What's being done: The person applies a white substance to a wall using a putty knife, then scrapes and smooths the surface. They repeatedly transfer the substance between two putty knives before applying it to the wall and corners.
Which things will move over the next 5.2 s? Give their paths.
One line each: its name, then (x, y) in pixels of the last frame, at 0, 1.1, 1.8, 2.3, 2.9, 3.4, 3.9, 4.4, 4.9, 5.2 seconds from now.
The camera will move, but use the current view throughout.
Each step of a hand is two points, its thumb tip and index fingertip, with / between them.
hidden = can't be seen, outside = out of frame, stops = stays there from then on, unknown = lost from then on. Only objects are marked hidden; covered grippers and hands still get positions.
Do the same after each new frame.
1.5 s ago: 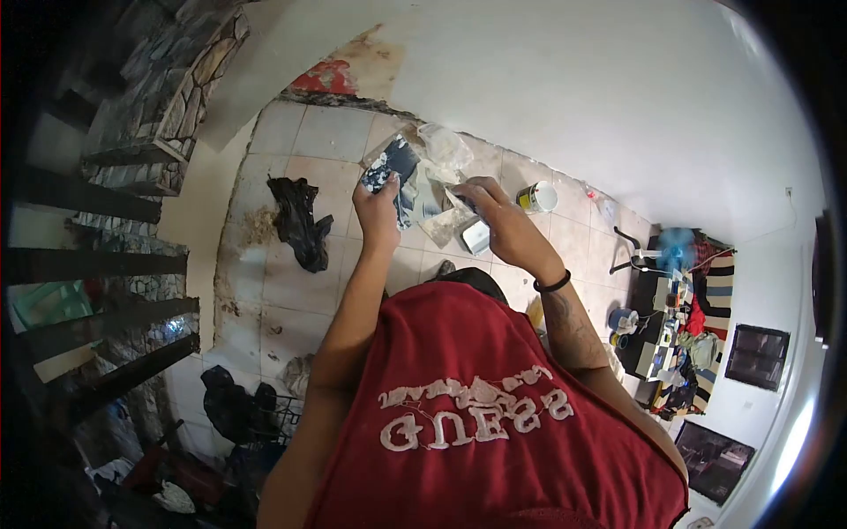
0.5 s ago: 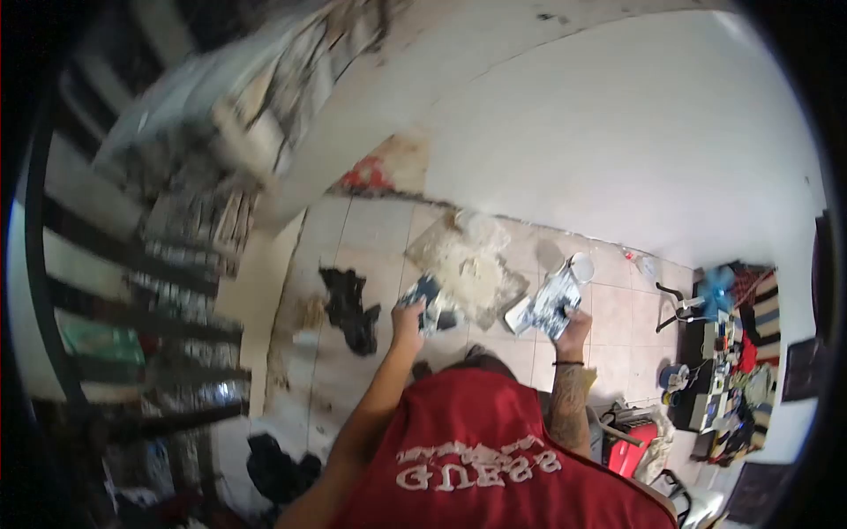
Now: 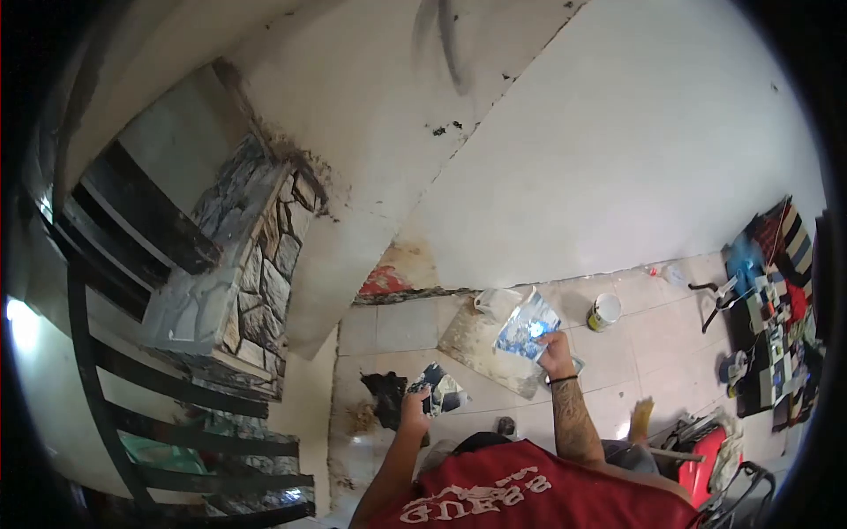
dark blue steel putty blade with a mound of putty: (438, 390) (337, 394) (356, 384) (355, 388) (379, 390) (450, 420) (427, 397) (371, 412) (358, 418) (376, 414)
gray smeared steel putty blade: (528, 327) (446, 245) (481, 182) (443, 201) (429, 395) (503, 385) (449, 357) (380, 376) (372, 386) (397, 390)
left hand: (425, 384)/(428, 381) (325, 385)/(336, 379) (348, 364)/(356, 358) (350, 377)/(356, 373) (367, 378)/(375, 372) (442, 409)/(452, 402) (415, 394)/(418, 381) (359, 416)/(362, 402) (348, 416)/(351, 402) (364, 415)/(368, 398)
right hand: (541, 341)/(529, 313) (442, 261)/(457, 217) (486, 205)/(492, 154) (448, 229)/(445, 180) (426, 416)/(440, 380) (500, 399)/(533, 373) (503, 371)/(495, 344) outside (341, 21)/outside unknown

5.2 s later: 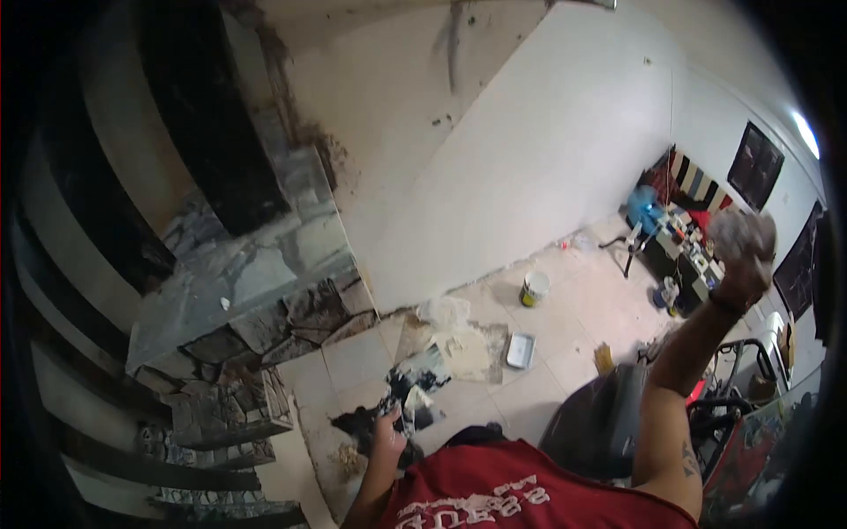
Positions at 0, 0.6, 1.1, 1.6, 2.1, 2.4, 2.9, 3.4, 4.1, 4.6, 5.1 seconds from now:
dark blue steel putty blade with a mound of putty: (410, 405) (412, 409) (423, 403) (378, 423) (370, 447) (375, 462) (374, 428) (363, 419) (348, 355) (347, 386) (332, 396)
gray smeared steel putty blade: (422, 372) (430, 373) (442, 371) (468, 372) (417, 396) (405, 434) (386, 401) (384, 390) (367, 334) (364, 376) (358, 390)
left hand: (399, 410)/(395, 393) (403, 403)/(409, 392) (412, 394)/(417, 387) (372, 421)/(374, 417) (363, 447)/(363, 444) (374, 467)/(374, 464) (370, 427)/(371, 425) (358, 422)/(358, 418) (342, 353)/(344, 352) (341, 389)/(341, 384) (327, 398)/(326, 395)
right hand: (756, 256)/(761, 211) (510, 427)/(518, 425) (451, 381)/(452, 369) (472, 371)/(477, 361) (424, 399)/(417, 386) (409, 434)/(407, 422) (387, 403)/(385, 391) (388, 390)/(385, 377) (370, 338)/(369, 322) (371, 383)/(363, 368) (370, 391)/(357, 389)

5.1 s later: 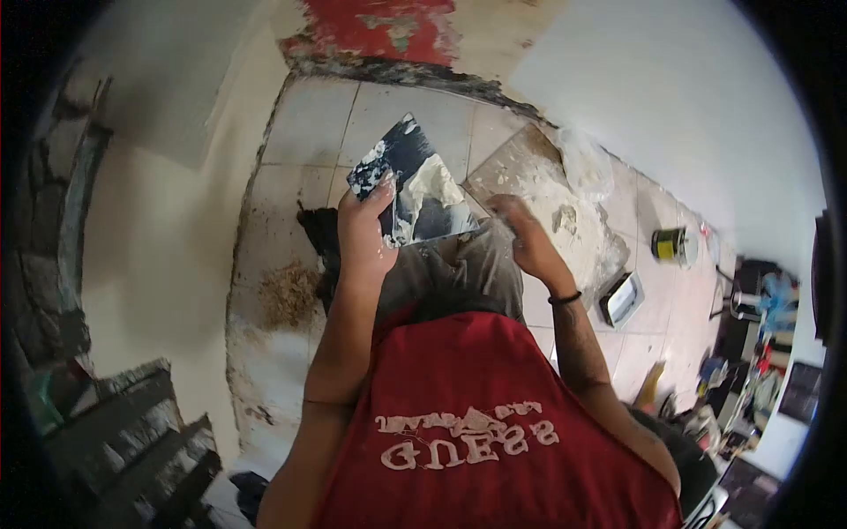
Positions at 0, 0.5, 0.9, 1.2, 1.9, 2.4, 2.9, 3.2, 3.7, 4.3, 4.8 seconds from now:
dark blue steel putty blade with a mound of putty: (413, 185) (412, 187) (436, 218) (443, 242) (447, 245) (452, 248) (445, 246) (447, 249) (448, 249) (449, 249) hidden
gray smeared steel putty blade: (487, 212) (481, 229) (588, 191) (779, 132) hidden hidden hidden hidden hidden hidden hidden
left hand: (388, 182)/(392, 168) (403, 187)/(405, 186) (426, 219)/(428, 207) (428, 235)/(436, 233) (433, 234)/(444, 233) (441, 245)/(442, 242) (432, 233)/(440, 236) (433, 234)/(443, 238) (436, 235)/(447, 239) (438, 231)/(450, 238) unknown
right hand: (518, 235)/(493, 206) (483, 253)/(458, 228) (611, 218)/(599, 164) unknown

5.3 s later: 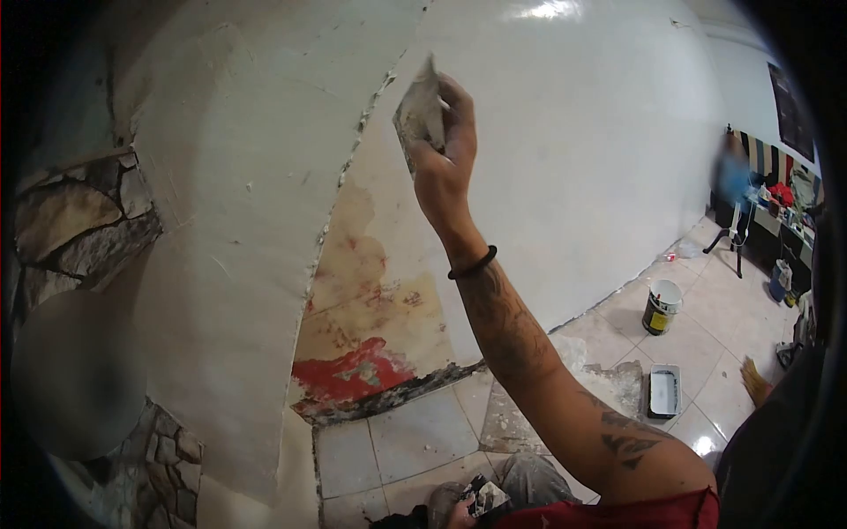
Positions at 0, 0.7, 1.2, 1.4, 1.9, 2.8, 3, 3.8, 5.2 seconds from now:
dark blue steel putty blade with a mound of putty: hidden (484, 495) (484, 497) (483, 495) (425, 484) (415, 471) (412, 471) (470, 501) (477, 499)
gray smeared steel putty blade: (421, 116) (411, 159) (355, 192) (334, 263) (456, 393) (457, 460) (457, 470) (421, 358) (363, 196)
right hand: (422, 143)/(435, 82) (412, 190)/(430, 134) (355, 226)/(360, 167) (339, 291)/(333, 246) (479, 413)/(467, 366) (492, 460)/(454, 457) (473, 479)/(444, 477) (443, 373)/(438, 327) (364, 229)/(372, 165)

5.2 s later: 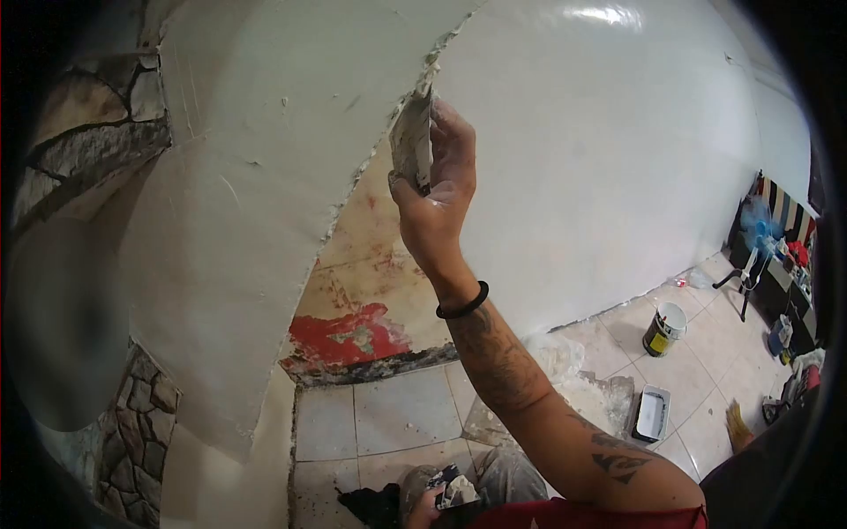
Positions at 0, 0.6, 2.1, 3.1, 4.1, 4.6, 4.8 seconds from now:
dark blue steel putty blade with a mound of putty: (453, 488) (453, 486) (453, 487) (455, 487) (450, 487) (438, 484) (432, 479)
gray smeared steel putty blade: (413, 139) (388, 244) (420, 117) (446, 96) (434, 302) (477, 359) (486, 378)
left hand: (440, 484)/(447, 483) (443, 484)/(452, 484) (442, 484)/(452, 483) (440, 482)/(449, 481) (439, 482)/(445, 477) (431, 486)/(434, 478) (420, 480)/(424, 472)
right hand: (406, 177)/(431, 105) (386, 259)/(400, 205) (401, 155)/(439, 87) (440, 126)/(475, 55) (436, 330)/(443, 278) (490, 380)/(484, 338) (495, 397)/(490, 358)

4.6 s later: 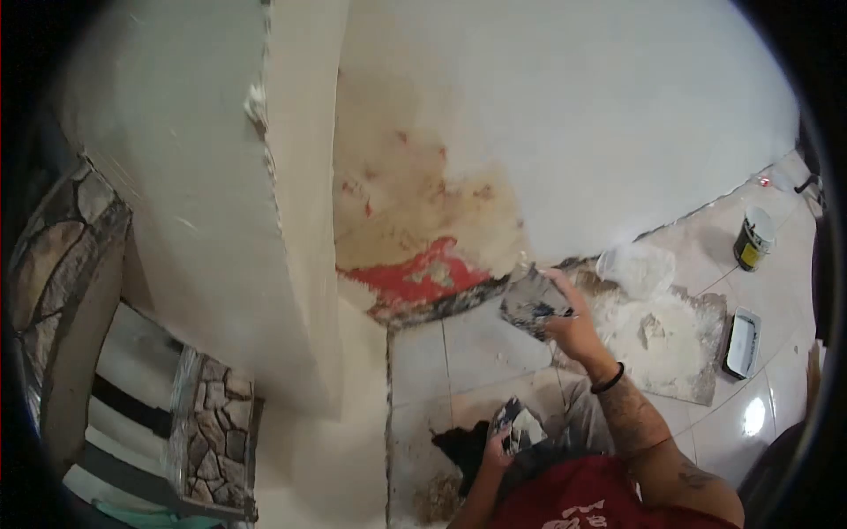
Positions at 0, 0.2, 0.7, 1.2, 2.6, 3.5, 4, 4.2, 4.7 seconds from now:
dark blue steel putty blade with a mound of putty: (517, 427) (510, 423) (492, 397) (495, 395) (505, 422) (500, 426) (502, 425) (509, 424) (511, 431)
gray smeared steel putty blade: (535, 302) (552, 320) (551, 350) (528, 347) (513, 367) (512, 372) (512, 375) stops
left hand: (510, 431)/(514, 421) (497, 426)/(503, 416) (478, 401)/(479, 390) (486, 400)/(487, 393) (489, 423)/(486, 404) (486, 424)/(480, 411) (485, 429)/(479, 411) (495, 424)/(486, 409) (492, 434)/(490, 416)
right hand: (551, 326)/(540, 275) (562, 342)/(554, 295) (566, 368)/(556, 325) (541, 370)/(524, 328) (555, 323)/(554, 327) (545, 335)/(553, 327) (628, 424)/(635, 413) (643, 439)/(639, 434) (568, 353)/(572, 362)

